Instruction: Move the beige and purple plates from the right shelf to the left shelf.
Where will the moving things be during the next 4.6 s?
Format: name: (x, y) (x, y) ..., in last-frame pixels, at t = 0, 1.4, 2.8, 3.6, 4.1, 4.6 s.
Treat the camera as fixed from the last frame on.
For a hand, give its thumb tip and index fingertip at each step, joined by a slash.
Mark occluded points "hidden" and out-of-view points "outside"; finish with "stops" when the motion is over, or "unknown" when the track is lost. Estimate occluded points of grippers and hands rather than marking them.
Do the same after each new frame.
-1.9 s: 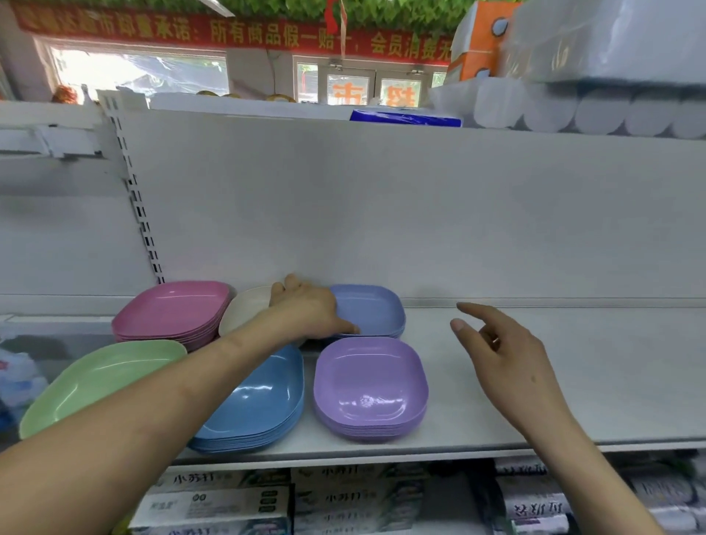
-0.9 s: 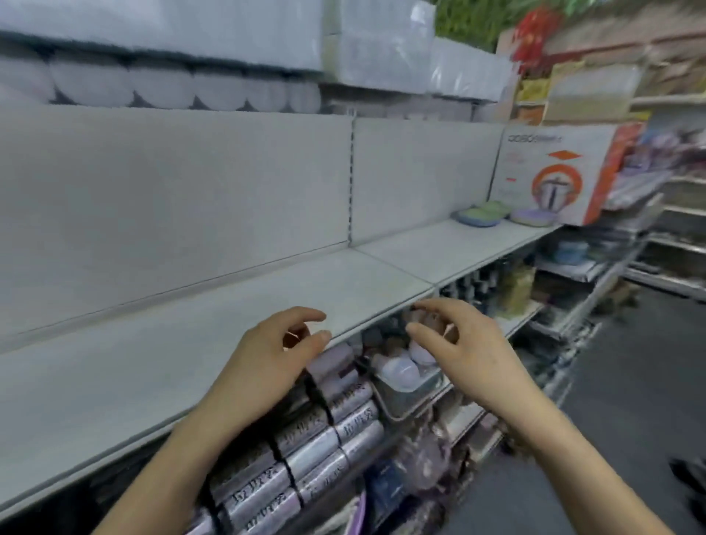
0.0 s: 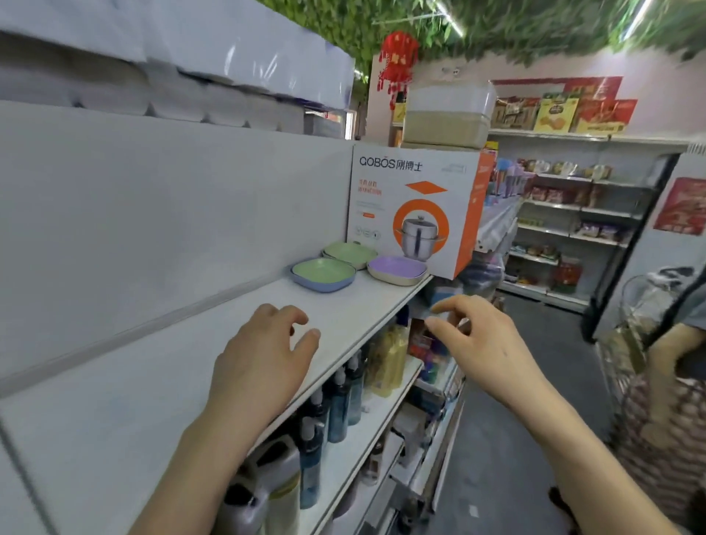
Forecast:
beige plate: (396, 279) (396, 279) (397, 276) (380, 278) (285, 305) hidden
purple plate: (397, 267) (397, 267) (406, 241) (419, 231) (352, 267) outside
left hand: (315, 325)/(309, 318) (338, 278)/(329, 277) (386, 273)/(374, 268) (366, 288)/(350, 263) (269, 330)/(250, 299) unknown
right hand: (430, 314)/(431, 309) (399, 264)/(395, 251) (420, 244)/(401, 237) (414, 245)/(411, 224) (350, 292)/(340, 256) outside

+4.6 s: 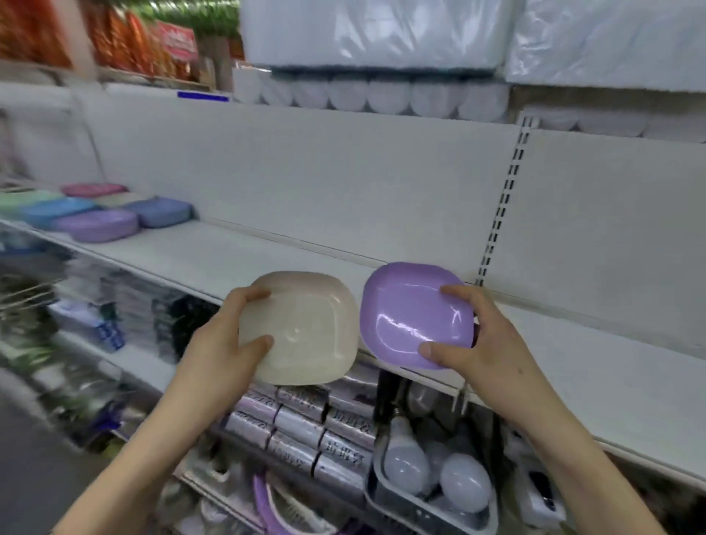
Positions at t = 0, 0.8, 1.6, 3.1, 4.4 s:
beige plate: (299, 328) outside outside (67, 177) (142, 203)
purple plate: (417, 315) outside outside (111, 224) (115, 228)
left hand: (266, 343)/(270, 296) outside outside (38, 169)/(48, 154) (109, 203)/(130, 193)
right hand: (427, 346)/(445, 288) outside outside (78, 224)/(119, 212) (91, 204)/(108, 201)

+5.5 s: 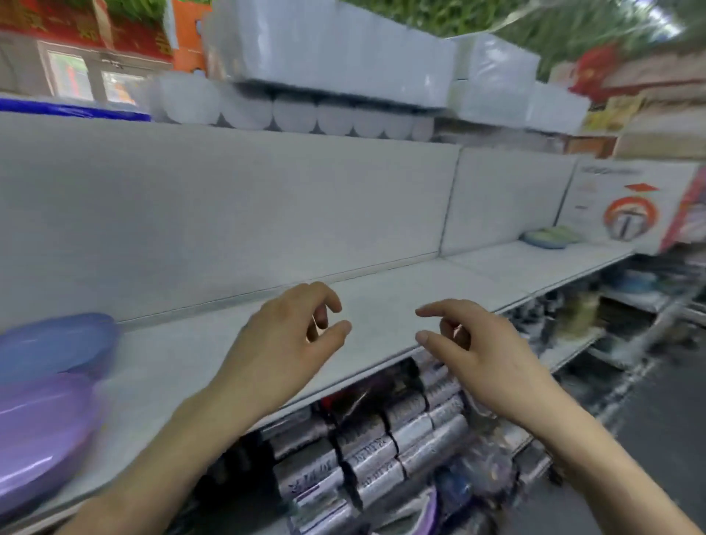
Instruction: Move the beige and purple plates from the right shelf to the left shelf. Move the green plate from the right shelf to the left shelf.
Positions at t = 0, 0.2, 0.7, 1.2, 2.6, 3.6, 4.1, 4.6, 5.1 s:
green plate: (543, 236) (543, 236) (543, 236) (543, 236) (543, 236) (522, 244) (524, 241) (519, 244) (528, 239)
left hand: (350, 321)/(341, 311) (489, 322)/(483, 313) (595, 277)/(594, 270) (616, 251)/(614, 247) (550, 230)/(539, 228) (517, 237)/(511, 231) (517, 228)/(515, 225) (513, 237)/(510, 232) (522, 227)/(520, 225)
right hand: (421, 332)/(416, 314) (563, 329)/(557, 318) (669, 299)/(667, 293) (675, 268)/(671, 264) (575, 231)/(572, 227) (571, 226)/(562, 222) (579, 215)/(567, 213) (575, 219)/(561, 217) (573, 220)/(563, 219)

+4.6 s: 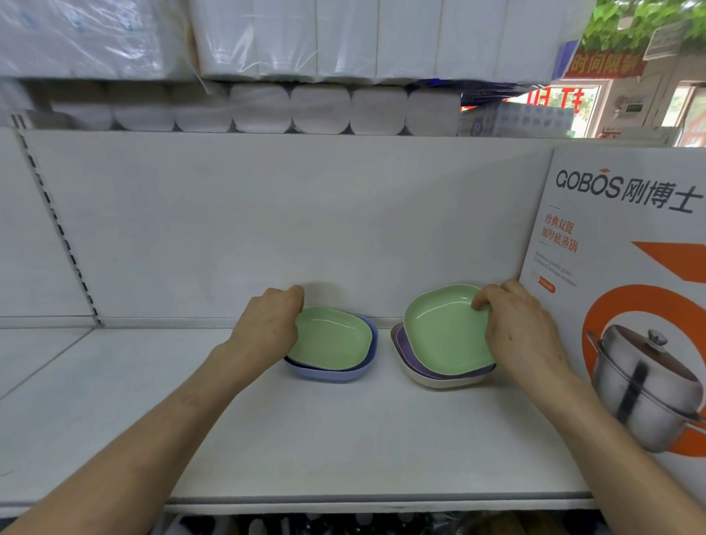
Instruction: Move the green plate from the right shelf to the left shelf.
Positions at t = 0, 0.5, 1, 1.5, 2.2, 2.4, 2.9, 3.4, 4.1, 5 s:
green plate: (329, 339) (327, 334) (303, 313) (59, 396) hidden hidden hidden hidden hidden outside
green plate: (450, 329) (443, 328) (418, 318) (228, 363) outside hidden hidden hidden outside outside
left hand: (274, 321)/(291, 309) (269, 307)/(293, 299) (288, 323)/(275, 297) (48, 426)/(3, 362) unknown
right hand: (509, 314)/(478, 299) (501, 315)/(473, 306) (423, 331)/(438, 294) (222, 402)/(252, 319) outside unknown

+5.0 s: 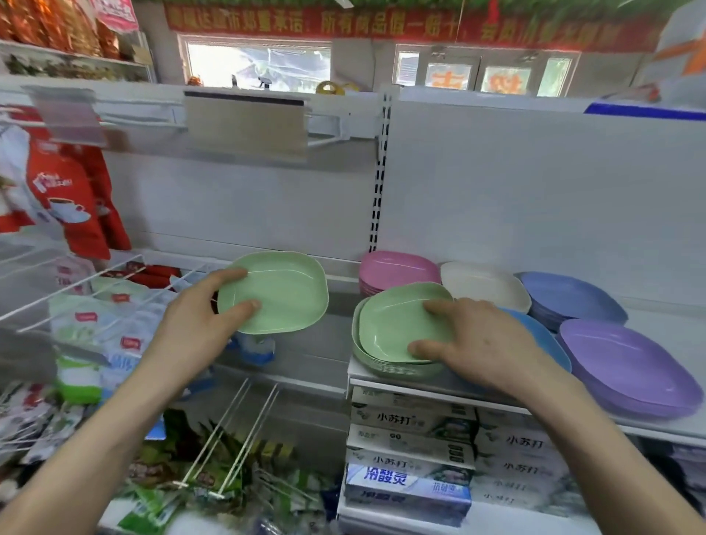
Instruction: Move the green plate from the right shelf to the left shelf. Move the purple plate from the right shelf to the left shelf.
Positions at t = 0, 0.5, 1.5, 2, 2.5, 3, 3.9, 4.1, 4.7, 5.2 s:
green plate: (272, 292) (282, 286) (404, 326) stops
left hand: (255, 300)/(247, 269) (265, 290)/(260, 257) (393, 348)/(381, 319) (680, 361)/(664, 323) outside outside outside outside outside outside
right hand: (411, 342)/(427, 317) (393, 348)/(411, 315) (543, 352)/(545, 338) outside unknown

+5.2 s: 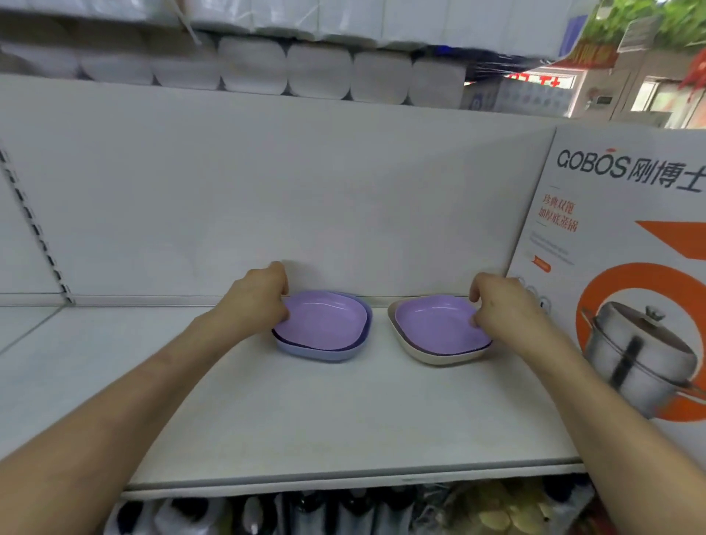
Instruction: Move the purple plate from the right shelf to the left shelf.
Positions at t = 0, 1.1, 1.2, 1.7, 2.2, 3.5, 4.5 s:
purple plate: (321, 320) (279, 290) (256, 301) outside hidden hidden outside
purple plate: (442, 324) (408, 289) (380, 296) (58, 336) outside hidden outside
left hand: (279, 312)/(280, 291) (257, 306)/(253, 280) (241, 319)/(226, 285) outside unknown
right hand: (488, 312)/(481, 300) (416, 311)/(431, 265) (386, 321)/(404, 269) (52, 370)/(89, 288) unknown

